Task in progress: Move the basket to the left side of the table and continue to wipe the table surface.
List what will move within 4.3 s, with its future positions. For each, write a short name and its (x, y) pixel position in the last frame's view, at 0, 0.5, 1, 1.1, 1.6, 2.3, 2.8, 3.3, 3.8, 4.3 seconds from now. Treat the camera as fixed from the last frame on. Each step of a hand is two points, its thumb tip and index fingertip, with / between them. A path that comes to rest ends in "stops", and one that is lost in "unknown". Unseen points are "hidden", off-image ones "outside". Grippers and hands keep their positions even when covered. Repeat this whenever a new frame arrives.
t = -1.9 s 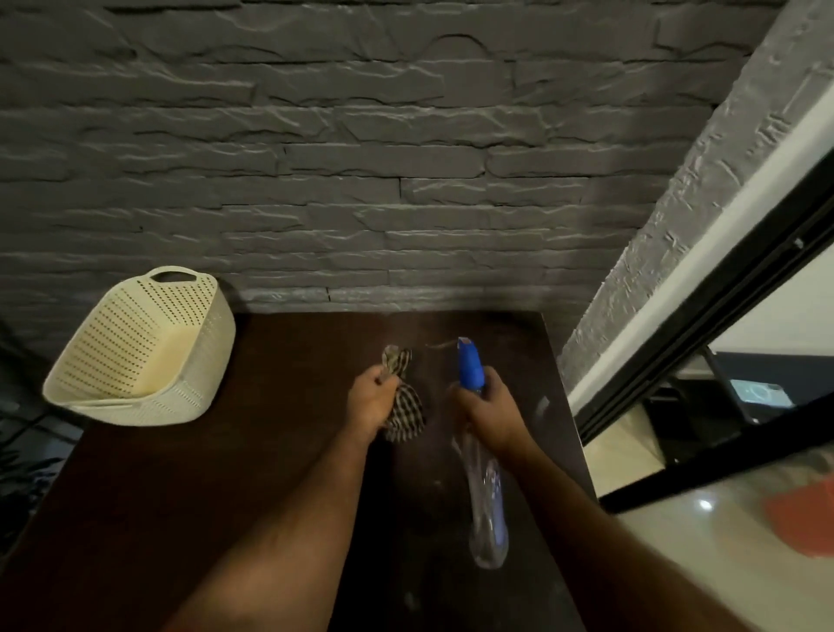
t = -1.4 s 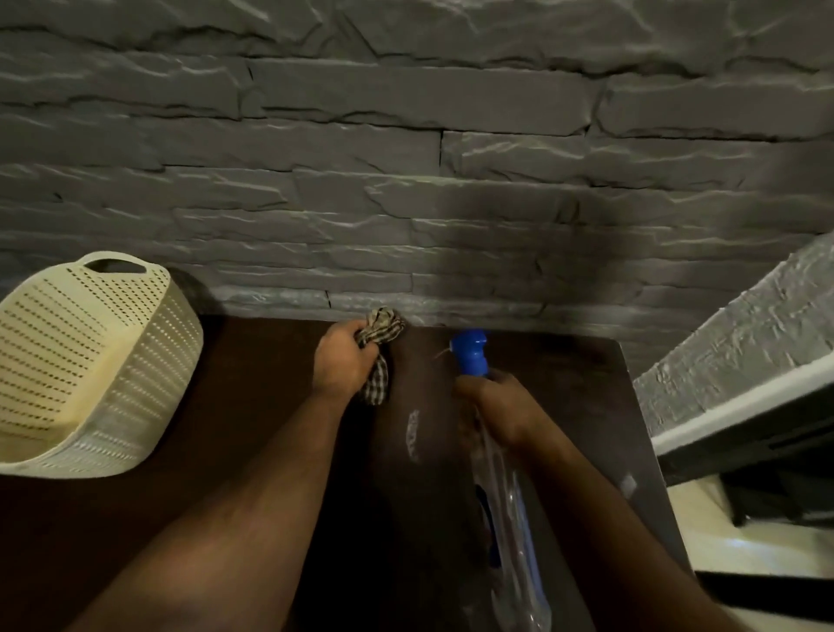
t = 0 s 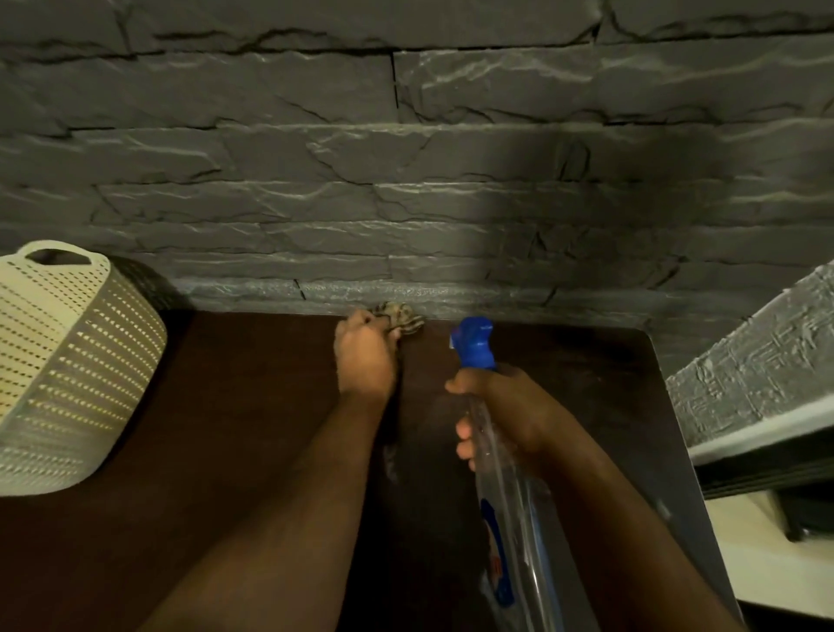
checkered cloth: (396, 322) (406, 350) (405, 326) (416, 347) (422, 324) (397, 334) (422, 383) (446, 477) (401, 476) (397, 436)
clear spray bottle with blue nozzle: (504, 485) (492, 488) (484, 493) (487, 492) (529, 511) (496, 577) outside outside outside outside
left hand: (392, 330)/(390, 324) (382, 358)/(385, 348) (401, 338)/(398, 333) (401, 357)/(404, 344) (414, 331)/(411, 323) (387, 347)/(386, 331) (410, 391)/(411, 369) (421, 501)/(430, 478) (384, 497)/(390, 473) (383, 456)/(386, 435)
right hand: (447, 382)/(454, 372) (432, 410)/(436, 398) (428, 424)/(430, 415) (432, 420)/(436, 411) (478, 435)/(479, 428) (432, 510)/(436, 517) (413, 568)/(421, 562) outside outside outside

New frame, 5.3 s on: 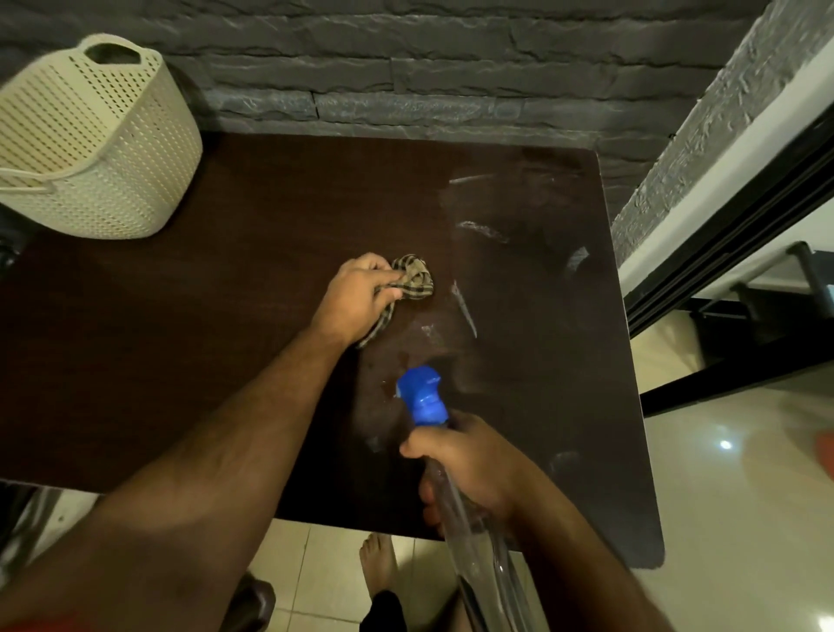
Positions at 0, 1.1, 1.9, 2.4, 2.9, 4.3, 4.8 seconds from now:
checkered cloth: (409, 280) (426, 348) (394, 331) (404, 369) (374, 393) (455, 426) (438, 309)
clear spray bottle with blue nozzle: (467, 521) (429, 557) outside outside outside outside (525, 488)
left hand: (397, 292)/(399, 275) (402, 357)/(411, 343) (379, 346)/(384, 329) (388, 393)/(395, 373) (356, 409)/(361, 383) (449, 445)/(456, 430) (427, 316)/(425, 297)
right hand: (402, 450)/(403, 444) (389, 457)/(397, 449) (393, 528)/(402, 512) (393, 562)/(400, 542) outside/(387, 606) (469, 526)/(467, 505) (480, 386)/(480, 374)

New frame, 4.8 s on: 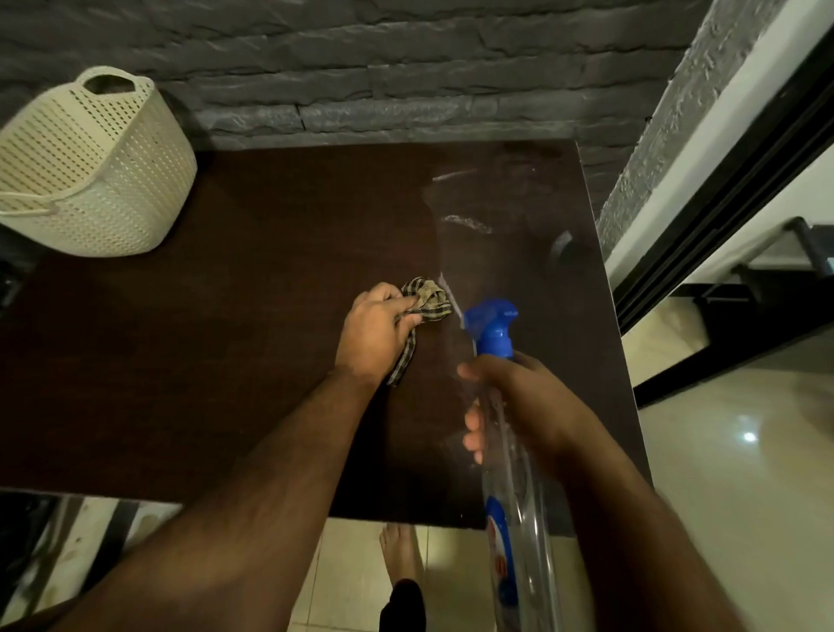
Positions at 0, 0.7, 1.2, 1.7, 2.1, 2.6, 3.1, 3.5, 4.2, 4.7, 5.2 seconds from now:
checkered cloth: (424, 304) (414, 169) (417, 144) (417, 143) (426, 143) (475, 160) (428, 148) (484, 151) (452, 151) (452, 158) (454, 175)
clear spray bottle with blue nozzle: (509, 466) (455, 260) (472, 191) (496, 195) (501, 210) (518, 201) (525, 209) (514, 201) (518, 214) (500, 249) (501, 253)
left hand: (413, 312)/(411, 294) (408, 173)/(405, 166) (411, 148)/(408, 147) (410, 145)/(407, 146) (420, 144)/(417, 144) (461, 169)/(465, 165) (421, 158)/(423, 152) (475, 157)/(478, 150) (444, 157)/(445, 151) (442, 163)/(443, 154) (443, 176)/(447, 170)
right hand: (459, 368)/(462, 359) (425, 200)/(432, 209) (447, 140)/(447, 147) (467, 139)/(471, 155) (470, 160)/(471, 174) (489, 155)/(487, 172) (492, 175)/(495, 183) (488, 170)/(486, 188) (491, 179)/(488, 198) (471, 215)/(472, 232) (473, 222)/(477, 228)

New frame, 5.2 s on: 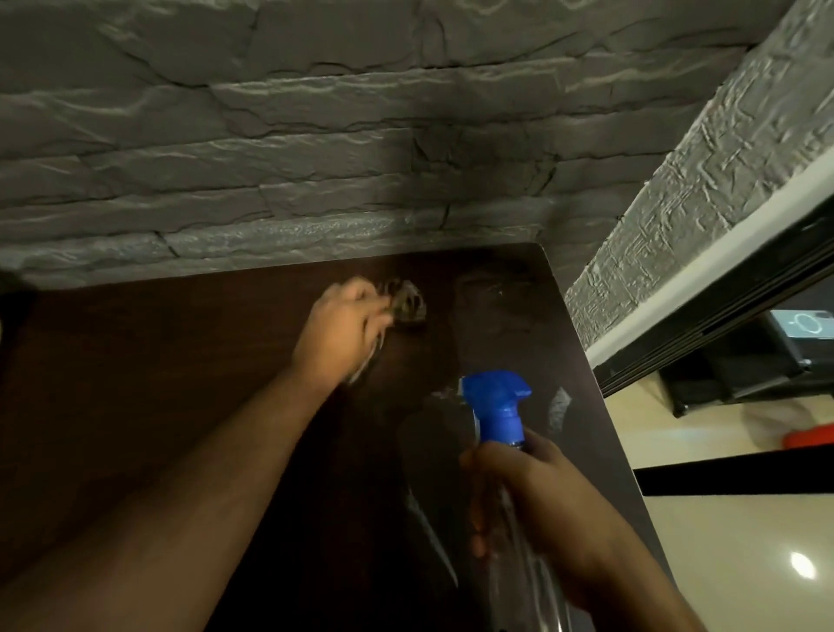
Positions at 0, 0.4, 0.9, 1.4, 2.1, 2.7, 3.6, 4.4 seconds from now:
checkered cloth: (401, 305) (424, 338) (423, 329) (469, 408) (452, 440) (515, 612) (491, 595) outside
clear spray bottle with blue nozzle: (512, 524) (532, 562) (565, 618) outside outside outside outside outside
left hand: (387, 310)/(390, 296) (406, 341)/(409, 329) (410, 344)/(411, 330) (448, 433)/(453, 416) (436, 455)/(436, 432) (489, 606)/(496, 585) (475, 628)/(476, 586) outside
right hand: (460, 467)/(462, 454) (474, 494)/(473, 475) (494, 524)/(493, 502) (538, 620)/(532, 594) outside outside outside outside

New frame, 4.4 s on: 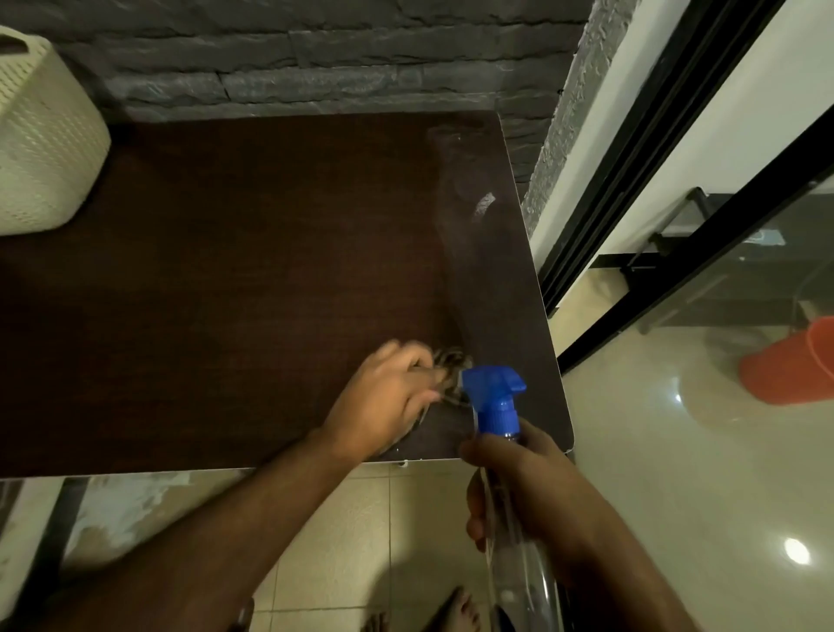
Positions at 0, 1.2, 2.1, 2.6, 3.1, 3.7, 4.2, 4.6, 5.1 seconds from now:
checkered cloth: (447, 377) (426, 455) (429, 245) (428, 180) (424, 116) (434, 108) (475, 115) (474, 112) (514, 111)
clear spray bottle with blue nozzle: (512, 521) (509, 610) (558, 441) (526, 307) (509, 173) (520, 152) (541, 149) (541, 160) (527, 156)
left hand: (432, 395)/(441, 384) (406, 469)/(422, 451) (423, 254)/(418, 243) (422, 183)/(414, 174) (419, 121)/(411, 114) (436, 108)/(416, 110) (474, 116)/(472, 114) (468, 110)/(464, 114) (513, 112)/(508, 116)
right hand: (459, 451)/(462, 436) (459, 524)/(469, 499) (512, 384)/(511, 371) (485, 258)/(486, 252) (481, 135)/(485, 133) (493, 113)/(504, 114) (512, 126)/(510, 130) (512, 138)/(514, 136) (499, 136)/(498, 134)

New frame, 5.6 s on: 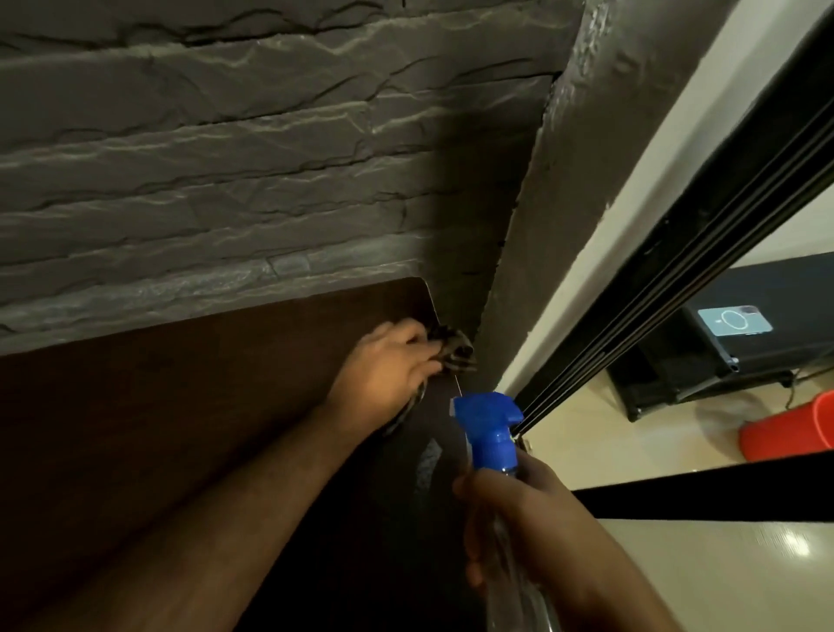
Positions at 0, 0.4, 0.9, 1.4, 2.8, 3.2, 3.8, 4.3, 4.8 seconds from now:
checkered cloth: (447, 352) (447, 349) (447, 367) (463, 399) (481, 499) outside (442, 554) (465, 544) (419, 588)
clear spray bottle with blue nozzle: (504, 541) (508, 605) outside outside outside outside outside outside outside
left hand: (425, 359)/(430, 344) (435, 359)/(439, 342) (437, 371)/(439, 352) (456, 422)/(458, 402) (472, 517)/(469, 483) outside (434, 570)/(440, 534) (447, 561)/(447, 525) (408, 613)/(406, 571)
right hand: (451, 493)/(450, 452) (445, 586)/(454, 517) outside/(465, 580) outside outside outside outside outside outside

